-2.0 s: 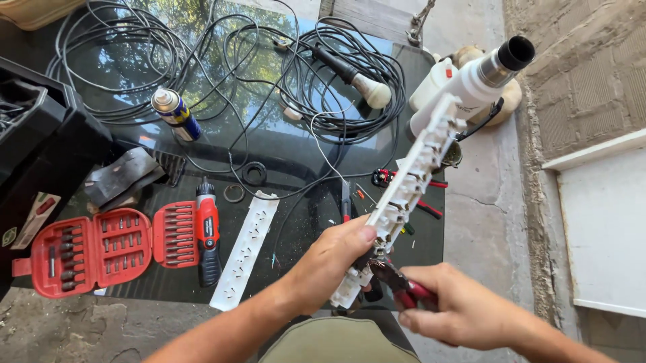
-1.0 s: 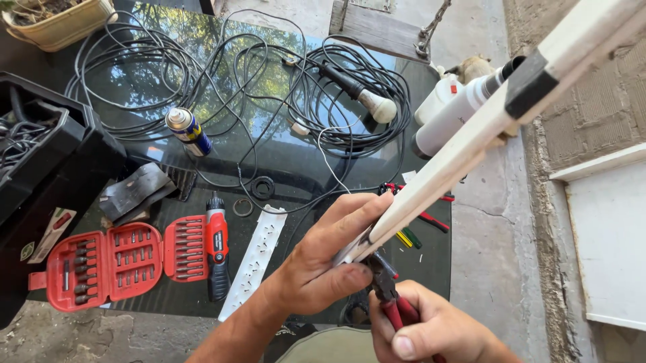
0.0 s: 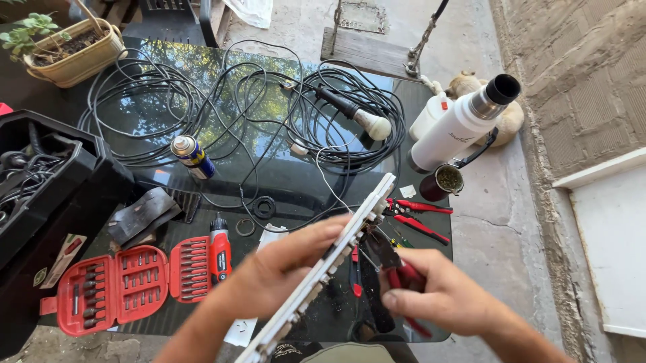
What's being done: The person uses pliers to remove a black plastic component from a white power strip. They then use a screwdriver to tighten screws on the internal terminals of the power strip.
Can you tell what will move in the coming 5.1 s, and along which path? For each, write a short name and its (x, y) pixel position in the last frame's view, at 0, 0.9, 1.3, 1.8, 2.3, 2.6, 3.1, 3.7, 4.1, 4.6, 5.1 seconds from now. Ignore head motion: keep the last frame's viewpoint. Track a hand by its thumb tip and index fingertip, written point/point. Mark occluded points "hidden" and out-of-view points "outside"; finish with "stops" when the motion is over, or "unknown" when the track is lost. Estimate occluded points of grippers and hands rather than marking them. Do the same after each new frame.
white power strip body: (323, 270) (347, 220) (347, 227) (353, 249) (360, 270) (359, 272) (357, 269) (333, 275) (341, 283) (344, 285) (347, 286)
red-handled cutting pliers: (394, 270) (382, 271) (388, 266) (403, 263) (402, 268) (401, 266) (393, 277) (370, 286) (390, 282) (370, 287) (379, 285)
left hand: (325, 271)/(343, 231) (362, 271)/(350, 191) (346, 275)/(357, 193) (351, 279)/(363, 201) (354, 294)/(385, 222) (354, 293)/(386, 224) (361, 288)/(388, 230) (327, 260)/(344, 232) (341, 267)/(356, 242) (346, 271)/(361, 245) (352, 271)/(368, 247)
right hand: (381, 301)/(395, 295) (378, 307)/(380, 300) (380, 301)/(390, 294) (418, 287)/(384, 282) (412, 292)/(403, 298) (407, 289)/(408, 290) (407, 303)/(393, 311) (370, 308)/(353, 289) (384, 300)/(364, 302) (380, 308)/(358, 292) (388, 301)/(367, 290)

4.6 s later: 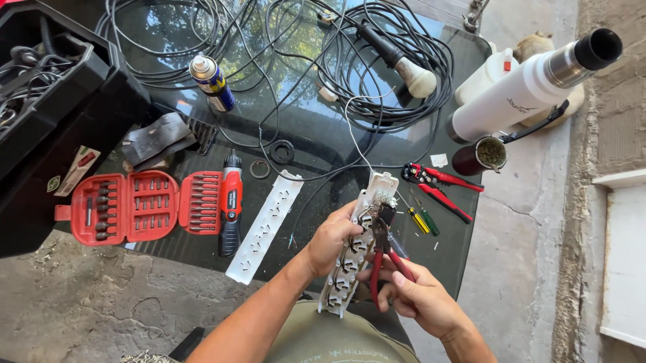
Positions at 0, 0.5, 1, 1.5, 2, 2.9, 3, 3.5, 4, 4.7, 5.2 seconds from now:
white power strip body: (356, 245) (359, 246) (362, 249) (367, 246) (377, 238) (370, 228) (362, 235) (445, 153) (452, 38) (255, 158) (360, 189)
red-handled cutting pliers: (383, 252) (393, 251) (397, 255) (398, 252) (399, 256) (404, 255) (402, 258) (402, 241) (394, 219) (400, 200) (426, 207)
left hand: (361, 231)/(382, 207) (367, 233)/(389, 211) (369, 235)/(393, 218) (374, 233)/(398, 210) (367, 189)/(415, 210) (392, 161)/(369, 251) (409, 205)/(361, 262) (388, 179)/(410, 191) (373, 149)/(422, 127) (333, 185)/(373, 104) (313, 160)/(378, 148)
right hand: (391, 275)/(369, 254) (400, 270)/(378, 254) (404, 277)/(381, 270) (391, 275)/(385, 277) (391, 279)/(384, 281) (404, 286)/(412, 289) (396, 285)/(423, 287) (404, 269)/(413, 279) (408, 246)/(392, 264) (408, 224)/(393, 237) (446, 247)/(421, 256)

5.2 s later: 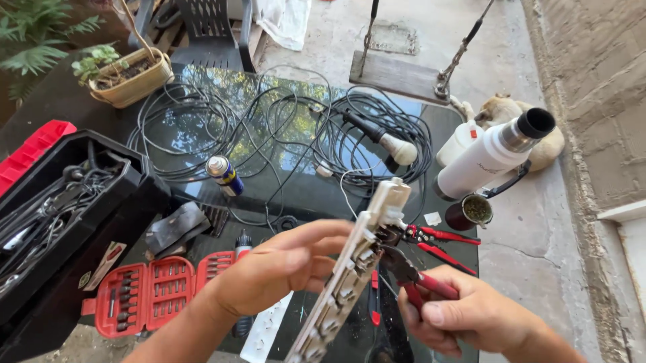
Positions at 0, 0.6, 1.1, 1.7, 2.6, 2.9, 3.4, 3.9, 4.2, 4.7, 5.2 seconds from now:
white power strip body: (348, 274) (347, 235) (363, 275) (330, 302) (324, 309) (336, 318) (368, 274) (200, 317) (185, 255) (207, 262) (201, 264)
red-handled cutting pliers: (411, 279) (375, 279) (373, 308) (386, 325) outside outside (366, 351) (357, 341) (364, 341) (348, 324) (352, 321)
left hand: (307, 259)/(362, 235) (304, 267)/(355, 193) (307, 228)/(348, 247) (320, 242)/(372, 292) (277, 301)/(292, 333) (285, 335)/(305, 317) (339, 300)/(364, 325) (252, 330)/(275, 259) (208, 274)/(257, 245) (208, 271)/(255, 250) (217, 279)/(258, 266)
right hand: (430, 316)/(415, 325) (394, 298)/(378, 331) (381, 332)/(383, 355) (382, 348)/(395, 359) outside outside/(341, 344) (373, 358)/(365, 342) (366, 330)/(341, 343) (363, 335)/(346, 334) (347, 329)/(344, 323) (357, 338)/(352, 318)

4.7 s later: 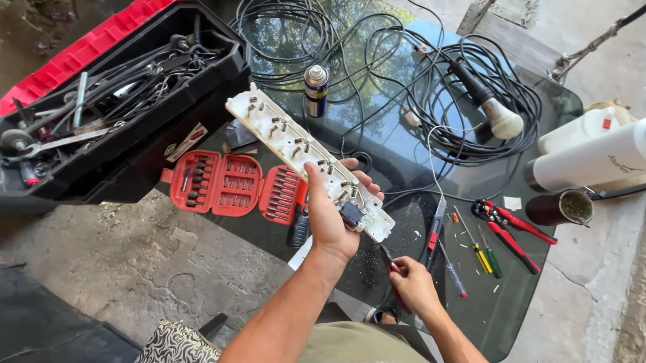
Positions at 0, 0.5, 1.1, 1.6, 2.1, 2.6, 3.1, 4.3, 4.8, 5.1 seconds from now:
white power strip body: (306, 159) (302, 158) (315, 173) (336, 172) (366, 180) (345, 172) (375, 196) (368, 186) (366, 191) (352, 175)
red-handled cutting pliers: (395, 270) (399, 269) (394, 254) (400, 261) (407, 270) (416, 281) stops
left hand: (306, 167)/(353, 163) (316, 177)/(352, 179) (321, 192)/(358, 195) (345, 220)/(379, 209) (367, 230)/(394, 226) (362, 236)/(390, 212) (388, 273)/(401, 232) (362, 200)/(410, 219) (364, 208)/(405, 223) (359, 221)/(397, 216)
right hand: (392, 274)/(389, 268) (399, 285)/(399, 266) (392, 264)/(400, 265) (379, 257)/(377, 253) (384, 265)/(387, 272) (404, 261)/(400, 259) (385, 261)/(392, 263) (397, 267)/(397, 265) (403, 271)/(401, 269) (400, 271)/(398, 272)

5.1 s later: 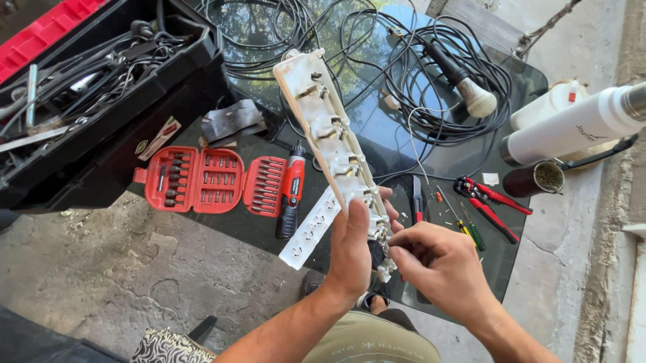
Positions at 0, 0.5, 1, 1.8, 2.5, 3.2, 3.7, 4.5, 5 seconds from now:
white power strip body: (341, 156) (380, 248) (330, 159) (499, 237) (496, 248) (469, 263) (491, 247) (476, 248) (408, 245)
left hand: (353, 202)/(388, 196) (390, 248)/(381, 225) (329, 196)/(383, 195) (522, 316)/(508, 282) (509, 297)/(518, 283) (446, 241)/(499, 268) (480, 266)/(516, 270) (490, 293)/(504, 261) (493, 311)/(453, 239)
right hand: (394, 250)/(392, 251) (389, 271)/(384, 273) (384, 257)/(385, 251) (489, 326)/(494, 336) (512, 332)/(508, 329) (498, 343)/(490, 331) (501, 329)/(501, 309) (514, 331)/(511, 333) (471, 317)/(482, 278)

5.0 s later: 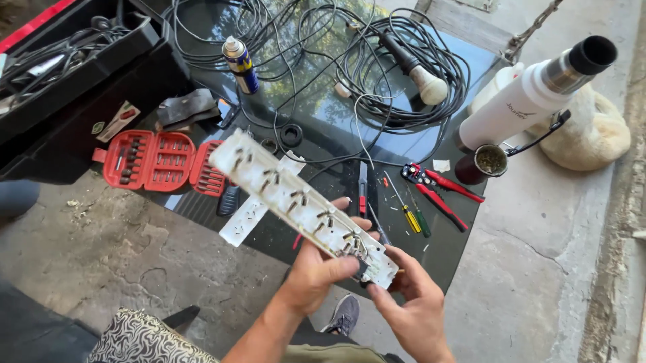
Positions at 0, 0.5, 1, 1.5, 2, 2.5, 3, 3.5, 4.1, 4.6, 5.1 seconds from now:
white power strip body: (303, 210) (231, 264) (217, 277) (251, 277) (308, 278) (276, 267) (317, 255) (343, 245) stops
red-handled cutting pliers: (298, 240) (298, 240) (298, 240) (298, 240) (298, 240) (312, 207) (354, 190) (361, 194) stops
red and black utility knife: (362, 194) (362, 194) (362, 194) (362, 194) (362, 194) (362, 194) (367, 175) (379, 185) stops
long black power cable: (275, 128) (275, 128) (275, 128) (275, 128) (275, 128) (275, 128) (275, 128) (275, 128) (303, 162) (306, 160) (308, 161)
left hand: (355, 265)/(346, 204) (282, 289)/(276, 260) (269, 291)/(266, 265) (304, 281)/(299, 265) (333, 304)/(300, 243) (296, 269)/(264, 235) (330, 242)/(295, 222) (332, 248)/(326, 230) (281, 201)/(280, 201) (293, 204)/(295, 194) (318, 232)/(320, 227)
right hand: (371, 286)/(388, 249) (340, 272)/(357, 247) (346, 218)/(352, 206) (320, 258)/(313, 244) (348, 233)/(336, 229) (307, 229)/(311, 197) (349, 202)/(351, 187) (338, 247)/(348, 222) (415, 214)/(415, 208) (389, 187)/(386, 177) (396, 188)/(402, 181)

